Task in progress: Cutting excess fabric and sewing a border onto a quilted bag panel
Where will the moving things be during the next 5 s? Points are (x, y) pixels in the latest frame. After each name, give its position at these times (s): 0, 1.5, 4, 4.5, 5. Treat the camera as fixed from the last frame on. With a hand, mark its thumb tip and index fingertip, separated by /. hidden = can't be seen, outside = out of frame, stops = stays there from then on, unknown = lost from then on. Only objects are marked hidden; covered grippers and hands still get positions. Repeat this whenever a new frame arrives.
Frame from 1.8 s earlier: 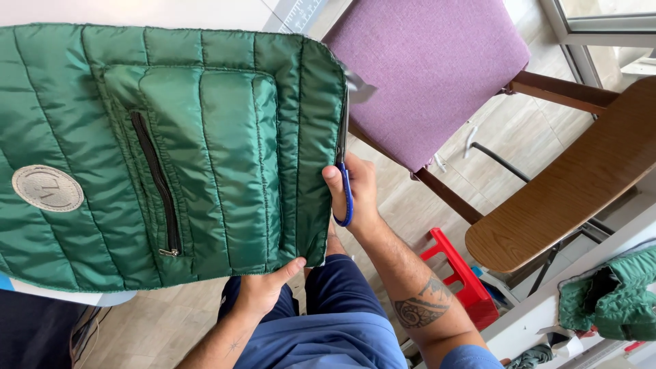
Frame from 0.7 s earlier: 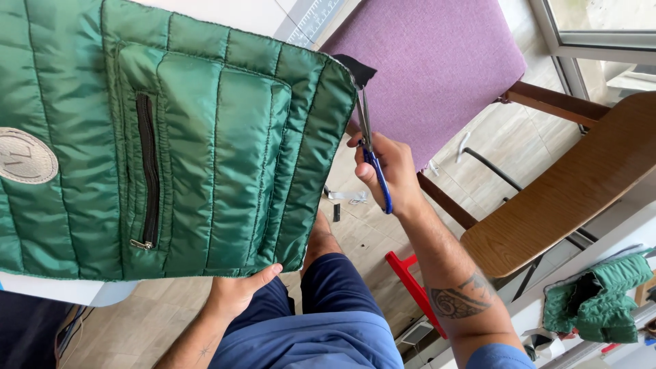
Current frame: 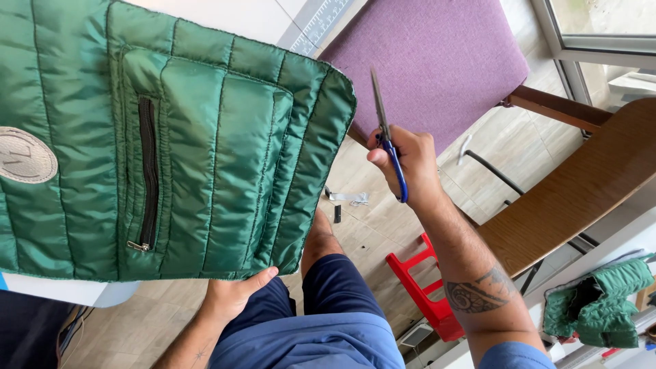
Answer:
green quilted panel with zipper pocket: (154, 149) outside outside outside hidden
blue-handled scissors: (387, 141) outside outside hidden hidden
plain green quilted panel: (609, 321) (609, 321) hidden outside outside
left hand: (273, 269)/(250, 228) outside unknown
right hand: (374, 156)/(372, 150) outside outside outside outside

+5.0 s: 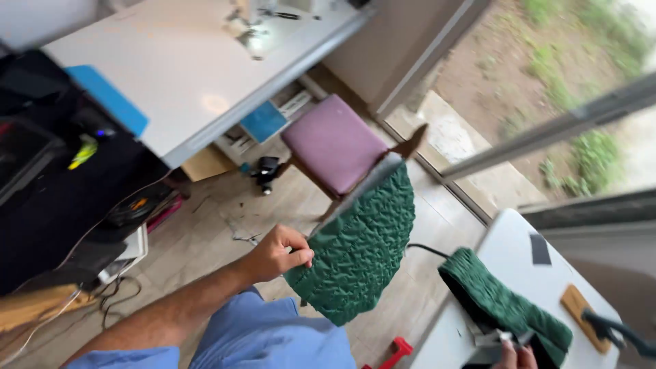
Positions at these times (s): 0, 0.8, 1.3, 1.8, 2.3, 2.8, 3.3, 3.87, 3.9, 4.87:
plain green quilted panel: (361, 246) (157, 195) (179, 181) (176, 180) (183, 203) (176, 196) (141, 192) (156, 141) (162, 140) (195, 106)
silver lining fabric: (497, 346) (171, 68) (204, 109) (204, 68) (185, 81) (183, 111) (183, 95) stops
left hand: (313, 254)/(309, 266) (192, 188)/(191, 204) (198, 171)/(201, 187) (191, 182)/(196, 196) (206, 196)/(211, 209) (195, 197)/(202, 211) (173, 196)/(175, 212) (134, 86)/(147, 99) (143, 90)/(154, 102) (228, 99)/(220, 91)
right hand: (484, 312)/(488, 313) (141, 3)/outside (214, 42)/(215, 39) (226, 71)/(228, 65) (208, 120)/(196, 113) (215, 106)/(205, 91) (201, 108)/(197, 92) (211, 122)/(205, 143) (213, 115)/(203, 138) (199, 53)/(199, 53)

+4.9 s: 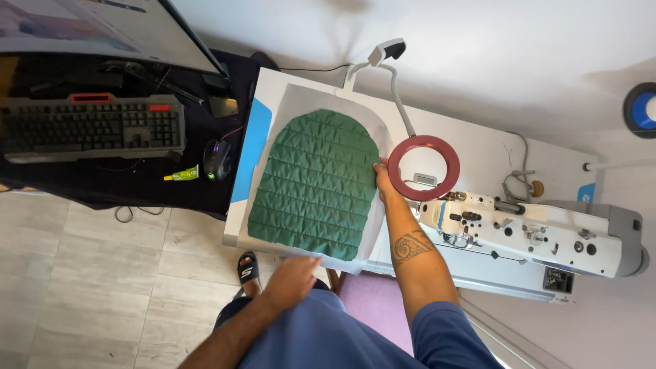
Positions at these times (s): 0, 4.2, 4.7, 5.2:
plain green quilted panel: (315, 184) (328, 212) stops
right hand: (375, 162)/(378, 158) (435, 302)/(438, 295) (422, 224)/(415, 217) (430, 264)/(432, 255)

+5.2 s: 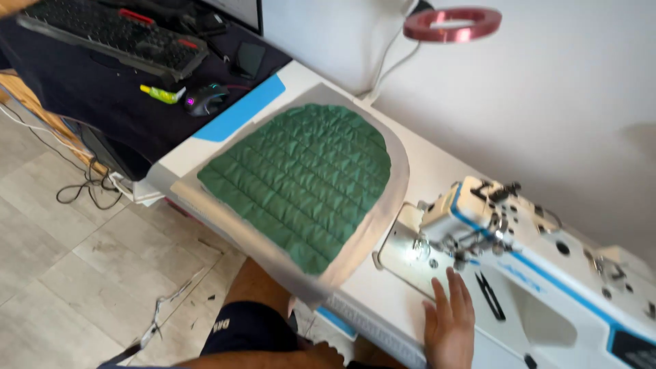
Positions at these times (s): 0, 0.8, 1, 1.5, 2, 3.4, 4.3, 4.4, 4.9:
plain green quilted panel: (302, 182) (302, 182) (302, 182) (302, 182) (302, 179) (317, 191) (353, 198) stops
silver lining fabric: (300, 190) (300, 190) (300, 190) (300, 190) (301, 187) (317, 195) (349, 203) stops
right hand: (427, 306)/(434, 284) (414, 300)/(425, 290) (412, 298)/(424, 288) (409, 302)/(420, 292) (408, 304)/(418, 294) (359, 315)/(371, 274) (405, 323)/(416, 288) (409, 314)/(423, 279) (452, 261)/(464, 266)

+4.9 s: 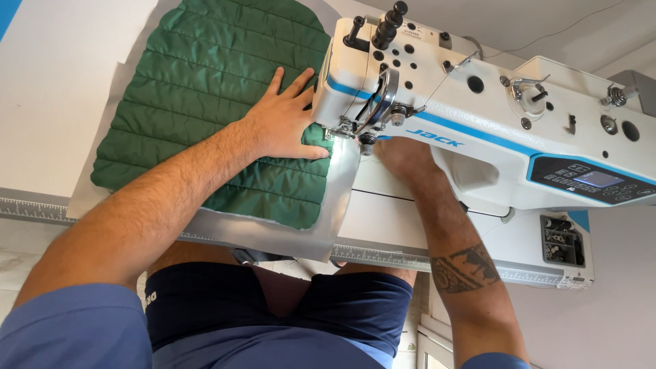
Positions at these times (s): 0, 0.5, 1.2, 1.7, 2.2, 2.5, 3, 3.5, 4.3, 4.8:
plain green quilted panel: (217, 108) (215, 109) (217, 106) (213, 107) (217, 107) (229, 103) (231, 98) (231, 79) (236, 60) (241, 58)
silver lining fabric: (217, 118) (215, 118) (217, 114) (213, 113) (218, 118) (230, 114) (233, 107) (232, 87) (238, 68) (244, 66)
left hand: (326, 157)/(339, 96) (322, 153)/(331, 99) (322, 151)/(332, 102) (322, 152)/(331, 103) (316, 153)/(320, 94) (260, 160)/(260, 102) (257, 159)/(260, 102) (261, 137)/(263, 82) (266, 112)/(267, 59) (300, 123)/(312, 78)
right hand: (372, 141)/(386, 142) (335, 182)/(336, 166) (569, 210)/(578, 193) unknown

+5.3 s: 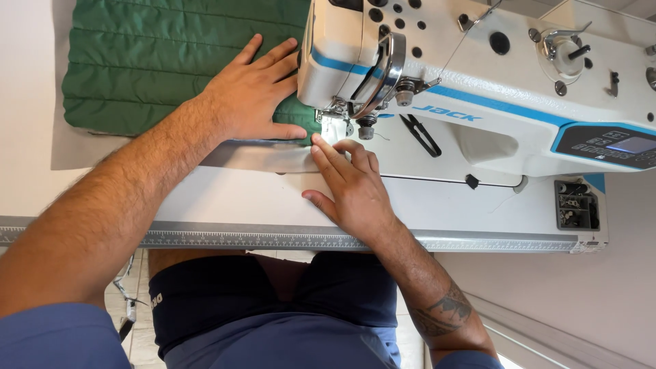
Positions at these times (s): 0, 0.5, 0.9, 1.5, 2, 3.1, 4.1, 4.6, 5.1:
plain green quilted panel: (190, 41) (187, 41) (190, 41) (188, 40) (189, 38) (188, 35) (161, 43) (148, 34) (151, 51)
silver lining fabric: (193, 53) (189, 53) (191, 53) (191, 52) (192, 50) (190, 46) (171, 54) (160, 44) (157, 63)
left hand: (303, 136)/(309, 72) (302, 129)/(309, 77) (301, 135)/(308, 90) (302, 134)/(308, 90) (302, 134)/(310, 88) (303, 132)/(312, 85) (308, 132)/(304, 79) (297, 123)/(303, 88) (300, 141)/(306, 101)
right hand: (302, 192)/(315, 148) (292, 194)/(309, 144) (291, 199)/(310, 145) (290, 198)/(309, 143) (290, 198)/(309, 143) (291, 199)/(314, 141) (297, 196)/(318, 140) (288, 201)/(303, 142) (288, 209)/(302, 145)

